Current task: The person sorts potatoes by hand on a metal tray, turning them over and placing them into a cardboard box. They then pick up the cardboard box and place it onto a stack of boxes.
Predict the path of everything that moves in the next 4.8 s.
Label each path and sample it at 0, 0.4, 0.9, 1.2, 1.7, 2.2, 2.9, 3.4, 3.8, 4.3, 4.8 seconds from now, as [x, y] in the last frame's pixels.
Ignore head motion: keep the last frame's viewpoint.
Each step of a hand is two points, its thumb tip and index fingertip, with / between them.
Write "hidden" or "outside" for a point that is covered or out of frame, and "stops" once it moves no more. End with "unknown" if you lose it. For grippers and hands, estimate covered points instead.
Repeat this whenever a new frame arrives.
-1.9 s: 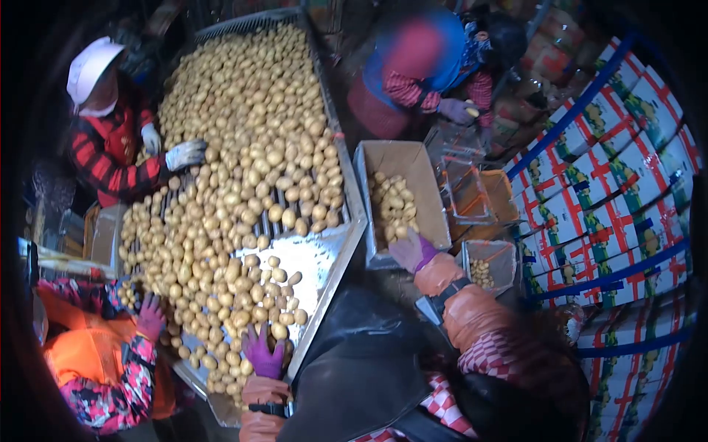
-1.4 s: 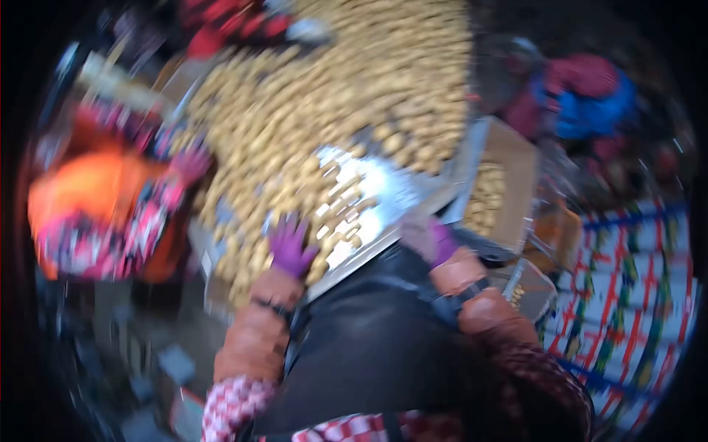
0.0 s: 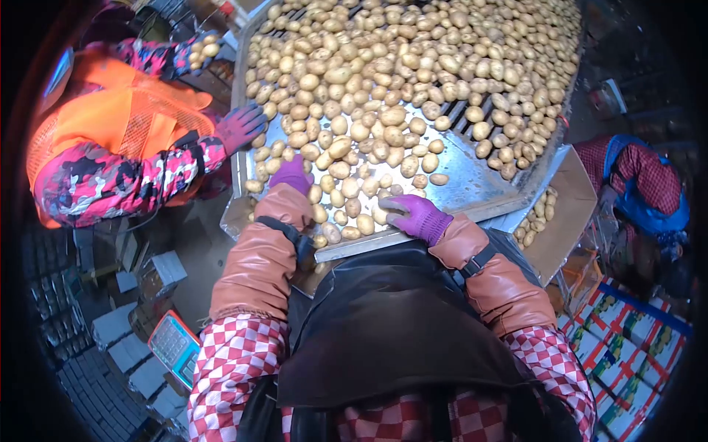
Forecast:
small yellow potato: [384, 196] [409, 207] hidden hidden hidden hidden hidden hidden hidden hidden hidden
left hand: [309, 176]/[300, 160] [376, 169]/[362, 143] [390, 197]/[392, 175] [358, 152]/[354, 135] [394, 152]/[381, 140] [346, 190]/[337, 165] [356, 219]/[349, 192] [354, 220]/[349, 191] [355, 219]/[349, 195] [353, 225]/[346, 195] [374, 237]/[378, 205]
right hand: [389, 222]/[383, 205] [424, 199]/[414, 182] [560, 231]/[545, 215] [492, 201]/[479, 190] [441, 204]/[427, 193] [553, 225]/[534, 205] [438, 191]/[440, 181] [470, 214]/[460, 207] [474, 211]/[459, 202] [467, 209]/[460, 195] [461, 216]/[455, 202]

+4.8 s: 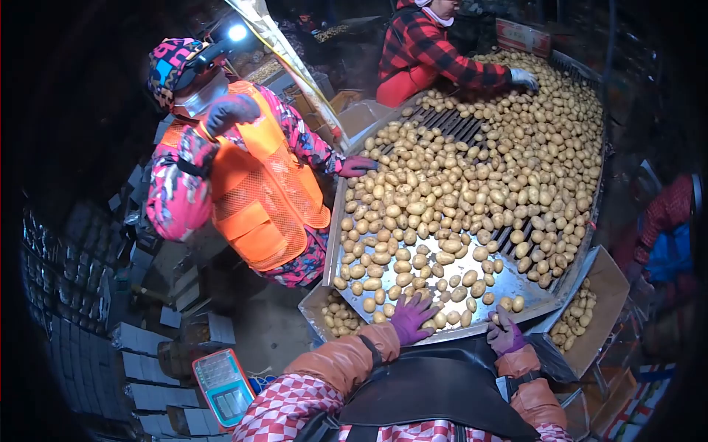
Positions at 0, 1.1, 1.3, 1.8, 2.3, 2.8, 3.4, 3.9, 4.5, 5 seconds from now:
round yellow potato: [518, 304] [518, 304] [518, 304] [518, 304] hidden hidden hidden [498, 298] [481, 286] [481, 286]
left hand: [430, 330]/[437, 305] [443, 318]/[448, 296] [442, 315]/[446, 294] [441, 313]/[446, 293] [443, 312]/[449, 292] [443, 311]/[448, 291] [444, 313]/[449, 294] [428, 318]/[433, 296] [385, 253]/[380, 239] [401, 260]/[394, 247]
right hand: [501, 316]/[498, 307] [525, 316]/[504, 319] [524, 325]/[517, 321] [602, 301]/[609, 296] [495, 316]/[505, 297] [495, 314]/[505, 298] [495, 314]/[506, 297] [489, 312]/[498, 290] [441, 320]/[432, 298] [457, 319]/[455, 295]

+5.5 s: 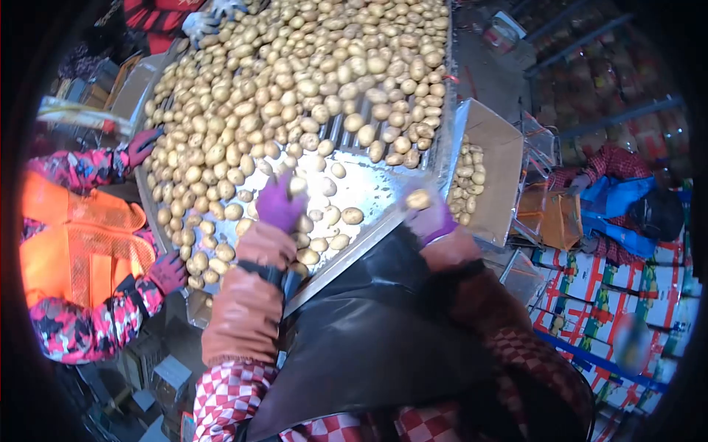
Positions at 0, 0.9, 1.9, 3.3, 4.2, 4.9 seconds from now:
left hand: [304, 196]/[291, 170] [284, 248]/[274, 220] [293, 276]/[280, 250] [297, 285]/[282, 264] [297, 285]/[283, 263] [287, 246]/[262, 215]
right hand: [427, 183]/[412, 182] [358, 230]/[360, 202] [521, 230]/[523, 218] [482, 176]/[485, 166] [348, 238]/[347, 210] [349, 237]/[347, 208]

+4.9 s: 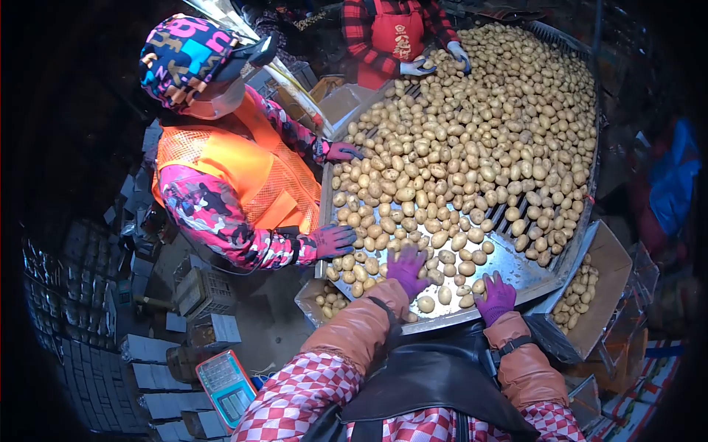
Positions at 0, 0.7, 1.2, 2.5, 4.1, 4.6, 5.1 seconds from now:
left hand: [431, 282]/[424, 251] [430, 297]/[425, 268] [423, 275]/[418, 252] [421, 290]/[419, 266] [423, 288]/[417, 265] [420, 295]/[416, 270] [421, 296]/[415, 272]
right hand: [477, 299]/[486, 276] [476, 299]/[487, 276] [476, 300]/[485, 276] [512, 301]/[527, 285] [621, 316]/[617, 310] [527, 294]/[542, 278] [524, 291]/[539, 275]

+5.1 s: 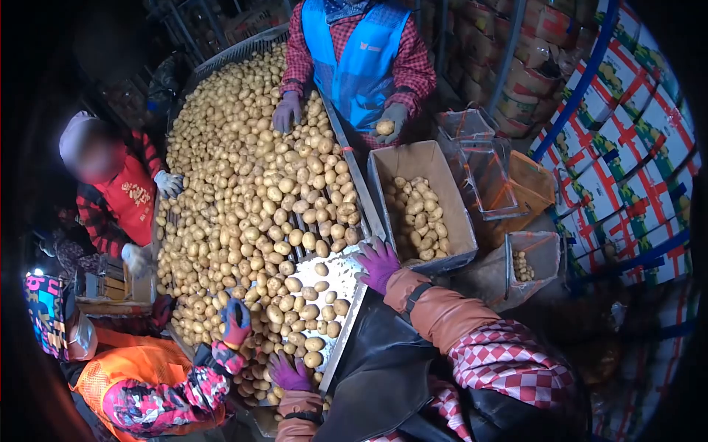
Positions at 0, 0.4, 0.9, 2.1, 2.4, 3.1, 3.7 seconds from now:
large oblong potato: hidden hidden hidden hidden [265, 326] [293, 300] hidden
left hand: [301, 361]/[279, 351] [302, 363]/[280, 353] [298, 362]/[280, 354] [289, 367]/[270, 361] [283, 354]/[267, 351] [302, 372]/[283, 367] [305, 432]/[293, 435]
right hand: [358, 278]/[356, 255] [359, 280]/[359, 261] [360, 278]/[357, 259] [328, 317]/[314, 304] [289, 333]/[271, 322] [289, 296]/[281, 298] [388, 214]/[385, 227]

